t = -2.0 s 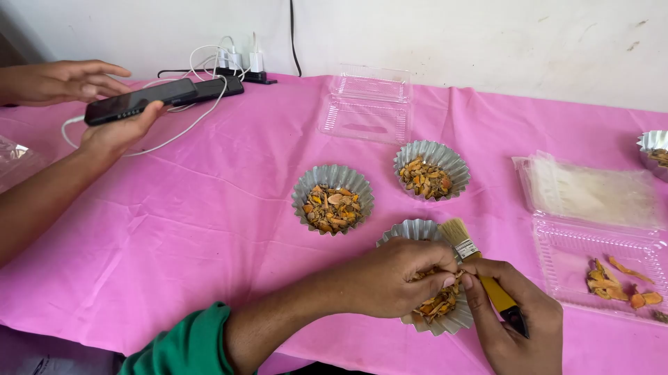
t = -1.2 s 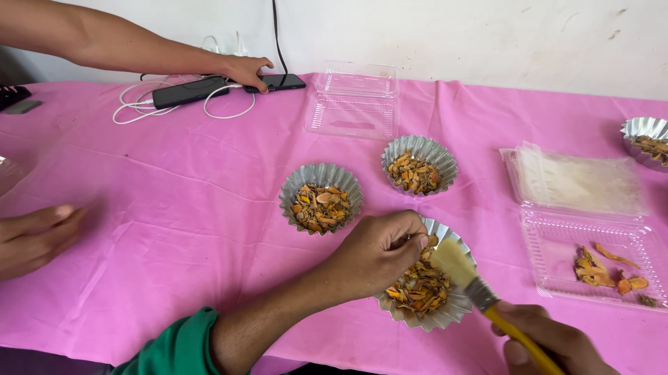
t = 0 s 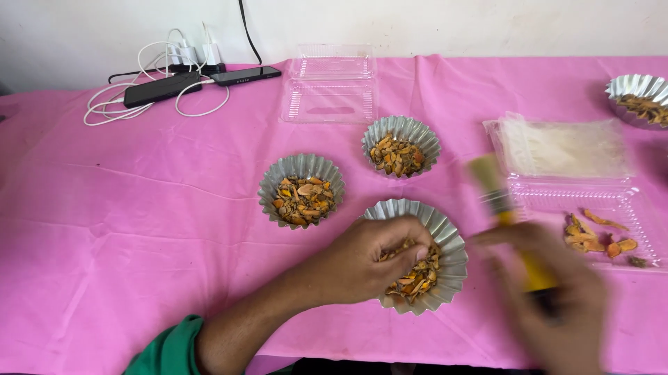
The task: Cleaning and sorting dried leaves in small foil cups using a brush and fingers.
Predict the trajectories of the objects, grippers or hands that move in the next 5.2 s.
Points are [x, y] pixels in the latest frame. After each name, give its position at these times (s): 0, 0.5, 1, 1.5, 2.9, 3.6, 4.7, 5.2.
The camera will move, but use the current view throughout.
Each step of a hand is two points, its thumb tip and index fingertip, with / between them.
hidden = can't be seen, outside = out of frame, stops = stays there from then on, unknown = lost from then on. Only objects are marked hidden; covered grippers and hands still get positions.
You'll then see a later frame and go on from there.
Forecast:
yellow-handled paintbrush: [514, 231] outside [608, 281] hidden [491, 293] [519, 268] [468, 263] [448, 263]
left hand: [423, 245]/[422, 254] [429, 281]/[411, 291] [420, 278]/[402, 289] [411, 248]/[405, 263] [413, 234]/[411, 252] [416, 237]/[400, 257] [417, 243]/[414, 255] [401, 248]/[403, 252]
right hand: [501, 248]/[492, 243] [658, 248]/[640, 230] [596, 297]/[587, 269] unknown

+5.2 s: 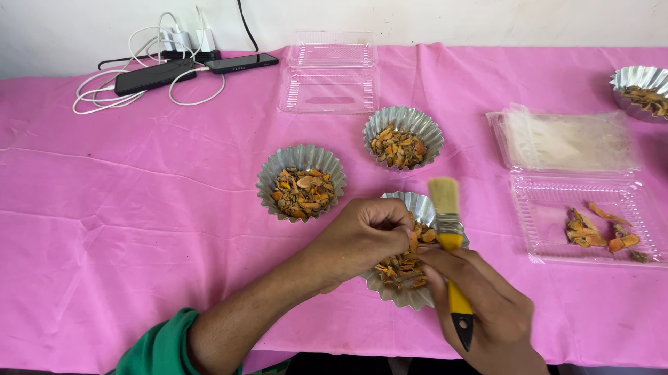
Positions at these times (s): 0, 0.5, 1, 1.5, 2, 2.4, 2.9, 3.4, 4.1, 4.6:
yellow-handled paintbrush: [452, 256] [495, 281] [467, 302] [484, 251] [548, 227] outside [592, 261] [584, 267] [587, 272] [450, 223]
orange dried slice: [413, 242] [413, 229] [408, 224] [414, 231] [509, 220] [599, 214] hidden hidden hidden hidden
left hand: [402, 241]/[404, 245] [404, 229]/[399, 233] [398, 231]/[397, 235] [405, 237]/[403, 241] [405, 222]/[402, 232] [410, 236]/[401, 248] [424, 240]/[417, 249] [434, 238]/[419, 249] [403, 224]/[403, 236] [409, 226]/[406, 240]
right hand: [430, 274]/[425, 258] [523, 302]/[503, 264] [493, 305]/[469, 287] [476, 259]/[459, 242] [521, 239]/[515, 235] [624, 225]/[627, 241] [563, 270]/[560, 264] [557, 276]/[552, 266] [572, 276]/[560, 269] [408, 255]/[421, 225]

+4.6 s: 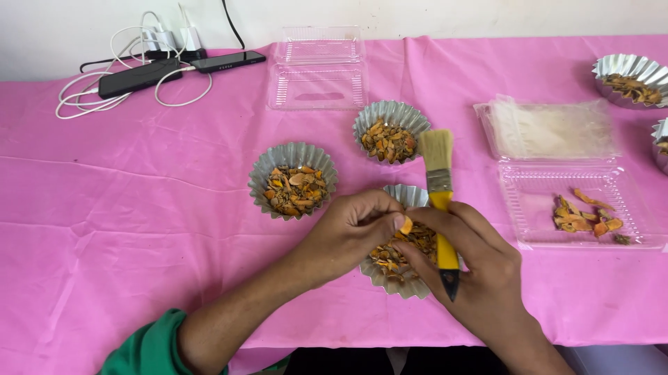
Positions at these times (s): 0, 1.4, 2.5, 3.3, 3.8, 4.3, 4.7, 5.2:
yellow-handled paintbrush: [443, 214] [480, 271] [452, 228] [448, 248] [439, 242] [478, 275] [467, 285] [444, 230]
small yellow-orange dried slice: [405, 225] [401, 217] [404, 226] [401, 235] [404, 243] [392, 228] [394, 221] [410, 245]
left hand: [403, 218]/[400, 232] [389, 230]/[382, 231] [401, 228]/[400, 237] [392, 242]/[388, 246] [406, 249]/[401, 254] [394, 236]/[380, 239] [396, 232]/[390, 239] [409, 252]/[404, 260]
right hand: [402, 246]/[414, 216] [497, 285]/[477, 261] [422, 238]/[418, 235] [423, 255]/[411, 245] [416, 253]/[410, 243] [505, 296]/[493, 256] [489, 297]/[473, 270] [419, 253]/[416, 240]

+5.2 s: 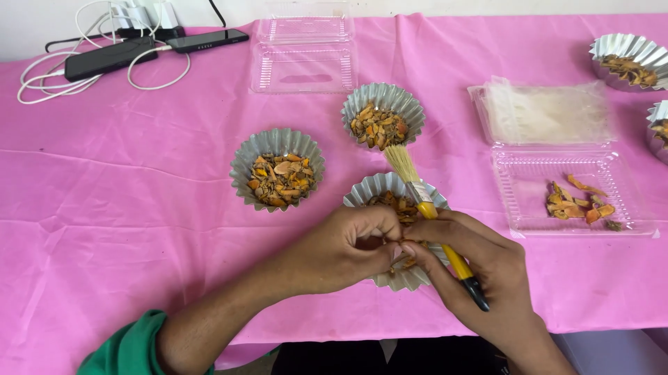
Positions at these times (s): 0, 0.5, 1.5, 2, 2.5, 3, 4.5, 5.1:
yellow-handled paintbrush: [436, 226] [442, 226] [455, 227] [437, 219] [424, 223] [470, 281] [477, 300] [431, 228]
small yellow-orange dried slice: [401, 243] [465, 222] [577, 187] stops
long bright orange dried slice: hidden hidden [416, 243] [407, 238] [395, 237] [387, 223] [392, 216] [408, 236]
left hand: [400, 248]/[395, 256] [397, 251]/[384, 265] [412, 250]/[405, 262] [400, 242]/[393, 254] [386, 244]/[381, 256] [382, 226]/[374, 235] [380, 226]/[373, 235] [389, 244]/[374, 252]

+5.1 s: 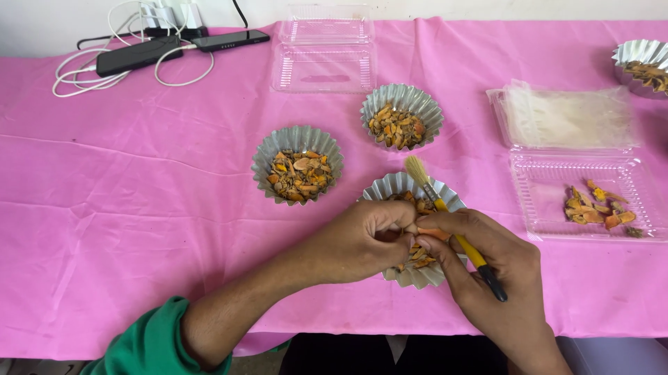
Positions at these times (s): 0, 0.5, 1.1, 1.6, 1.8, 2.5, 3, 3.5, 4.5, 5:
yellow-handled paintbrush: [454, 226] [468, 228] [468, 226] [459, 230] [456, 229] [527, 253] [501, 289] [467, 292] [480, 284] [474, 305]
long bright orange dried slice: [430, 233] [431, 233] [432, 236] [423, 246] [421, 246] [408, 220] [411, 221] [408, 214] [406, 213] [409, 219]
left hand: [410, 240]/[396, 247] [424, 232]/[412, 244] [425, 241]/[420, 254] [421, 243]/[415, 255] [419, 246]/[416, 255] [400, 226]/[391, 232] [403, 226]/[395, 234] [402, 227]/[395, 236] [399, 229]/[395, 234] [395, 231]/[389, 232]
right hand: [427, 241]/[418, 224] [433, 241]/[433, 225] [439, 243]/[438, 220] [432, 245]/[426, 228] [428, 245]/[423, 227] [518, 246]/[499, 232] [516, 316]/[502, 287] [480, 303]/[467, 289] [494, 303]/[483, 290] [489, 320]/[473, 305]

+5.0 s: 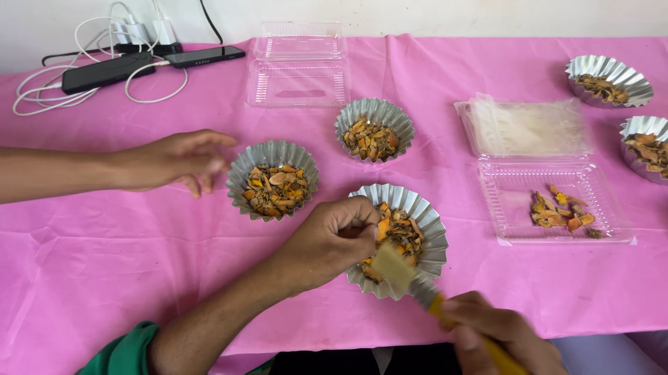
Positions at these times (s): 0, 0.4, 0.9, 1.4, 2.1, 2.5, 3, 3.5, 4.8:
yellow-handled paintbrush: [444, 310] [471, 297] [473, 257] [433, 237] outside [667, 215] [584, 256] [583, 255] [472, 222]
long bright orange dried slice: [382, 228] [383, 230] [386, 236] [396, 255] [603, 203] [591, 222] stops
left hand: [368, 241]/[362, 243] [371, 240]/[366, 245] [376, 242]/[367, 251] [387, 264]/[378, 269] [356, 218]/[361, 216] [358, 213]/[351, 220] [383, 229]/[372, 235] [350, 242]/[367, 249] [423, 245]/[411, 257]
right hand: [458, 325]/[443, 311] [477, 318]/[467, 299] [468, 268]/[445, 255] [406, 258]/[400, 246] [617, 199]/[623, 205] [626, 217]/[624, 217] [565, 264]/[556, 256] [569, 271]/[557, 258] [439, 241]/[438, 238]

